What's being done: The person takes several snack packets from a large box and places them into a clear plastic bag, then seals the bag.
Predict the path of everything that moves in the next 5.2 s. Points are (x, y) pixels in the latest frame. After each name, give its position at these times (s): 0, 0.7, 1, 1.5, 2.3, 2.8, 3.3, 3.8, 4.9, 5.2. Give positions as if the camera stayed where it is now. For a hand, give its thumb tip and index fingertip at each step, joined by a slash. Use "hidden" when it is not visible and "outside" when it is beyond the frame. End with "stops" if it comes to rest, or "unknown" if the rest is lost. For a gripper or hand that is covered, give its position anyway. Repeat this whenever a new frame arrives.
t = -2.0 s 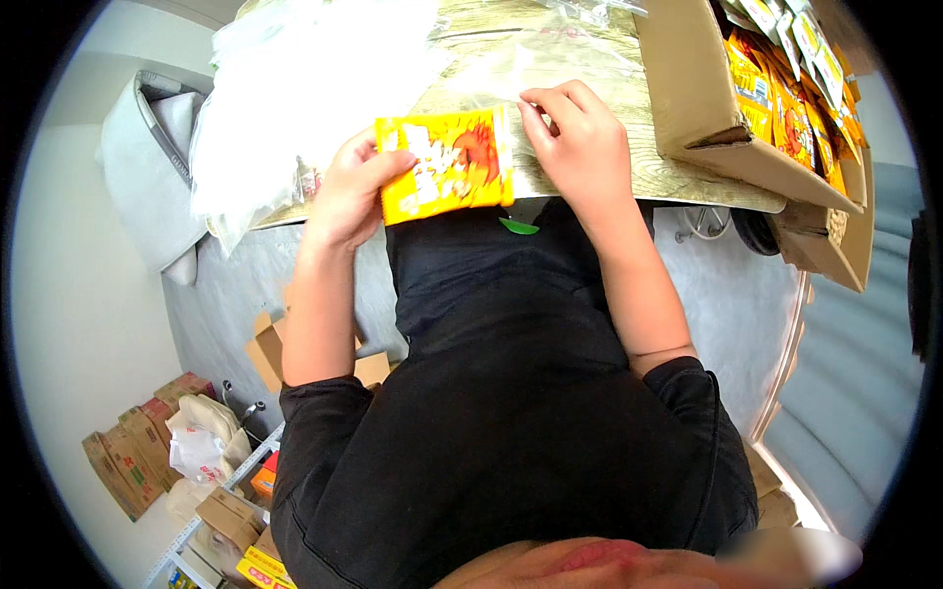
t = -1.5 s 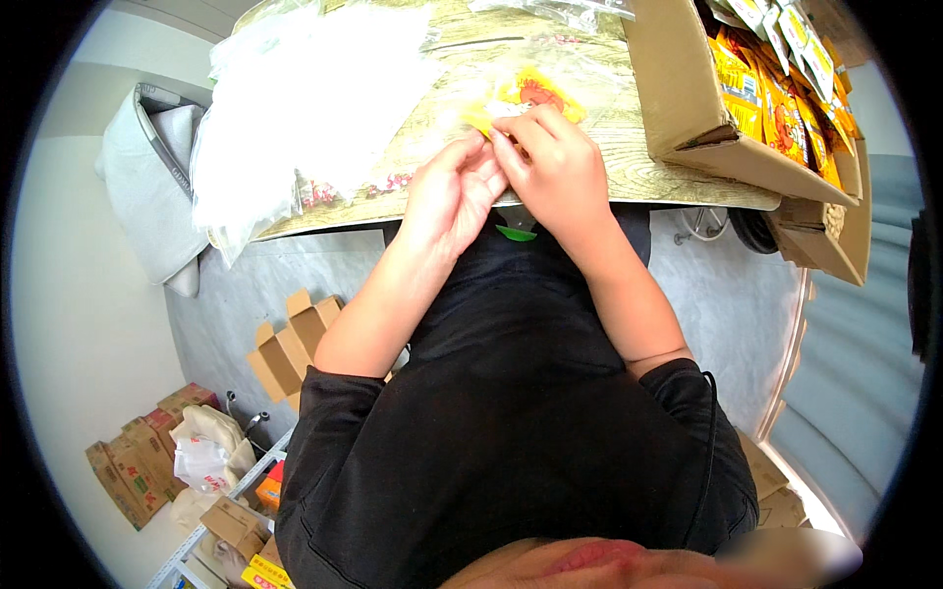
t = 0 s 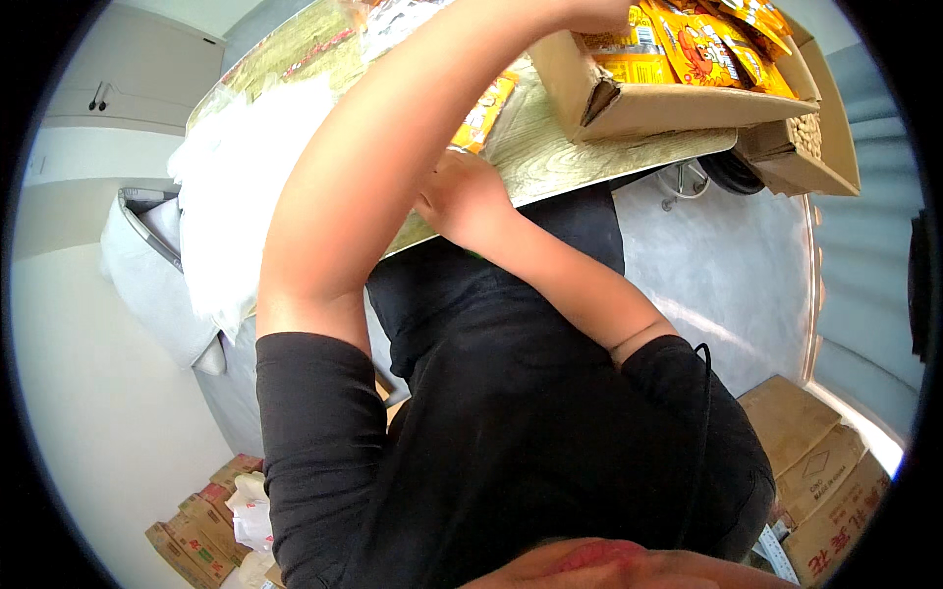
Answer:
yellow snack packet: hidden (333, 162) (349, 159) (363, 228) (371, 214) (374, 211) (380, 197) (433, 138) (447, 107) (451, 98)
clear plastic bag: (479, 118) (433, 128) (432, 128) (426, 131) (439, 127) (437, 130) (425, 132) (426, 135) (437, 128) (440, 126)
left hand: (614, 20)/(611, 8) (341, 186)/(332, 171) (331, 140)/(314, 130) (344, 219)/(338, 200) (337, 212)/(355, 195) (346, 212)/(359, 203) (355, 207)/(369, 184) (406, 167)/(423, 142) (665, 29)/(648, 21) outside
right hand: (416, 187)/(419, 183) (409, 193)/(408, 185) (417, 190)/(413, 183) (410, 179)/(411, 174) (422, 193)/(407, 164) (423, 190)/(402, 153) (416, 181)/(420, 175) (406, 199)/(409, 190) (415, 195)/(417, 175) (419, 194)/(423, 186)

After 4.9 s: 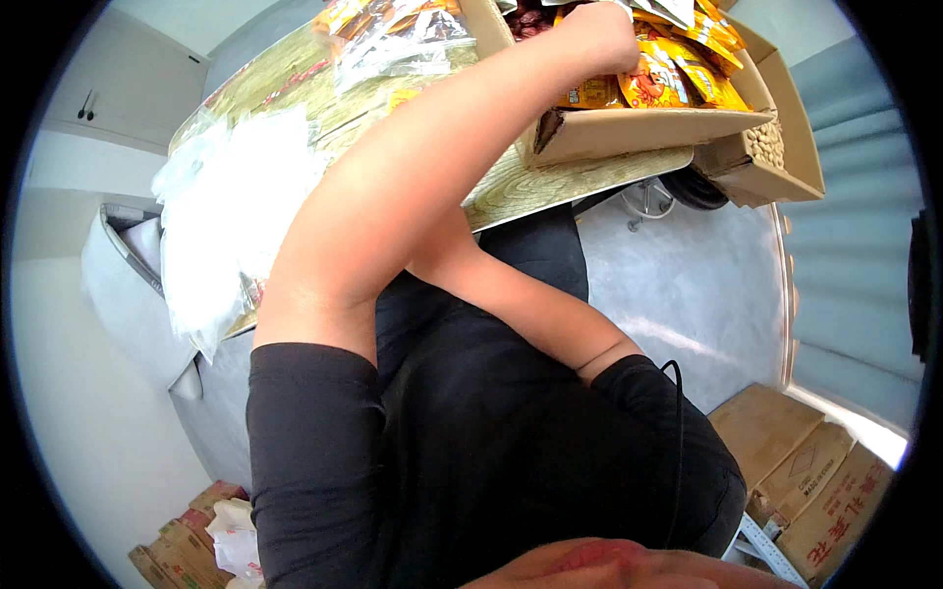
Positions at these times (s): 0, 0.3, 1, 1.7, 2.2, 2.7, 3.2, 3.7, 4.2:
yellow snack packet: hidden (450, 31) (312, 221) (282, 231) (276, 290) (366, 218) (409, 150) (405, 136) (416, 155)
clear plastic bag: (402, 159) (405, 158) (396, 161) (396, 159) (393, 161) (377, 170) (378, 171) (393, 153) hidden
left hand: (619, 55)/(605, 48) outside (315, 231)/(281, 246) (269, 257)/(240, 220) (250, 268)/(253, 272) (334, 243)/(342, 219) (379, 192)/(391, 177) (313, 209)/(341, 209) (546, 40)/(540, 35)
right hand: (381, 223)/(383, 205) (385, 223)/(388, 215) (387, 216)/(387, 211) (388, 212)/(388, 207) (381, 212)/(383, 206) (370, 223)/(372, 216) (368, 236)/(368, 226) (376, 219)/(378, 212) (376, 235)/(374, 222)

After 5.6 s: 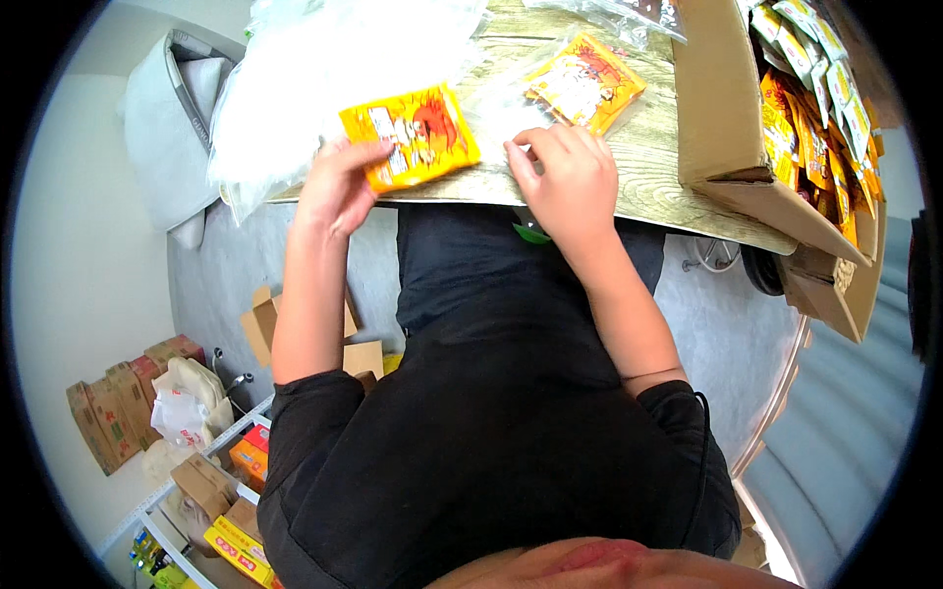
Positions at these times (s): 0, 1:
yellow snack packet: (411, 137) (546, 100)
left hand: (389, 143)/(397, 119) (495, 116)/(535, 98)

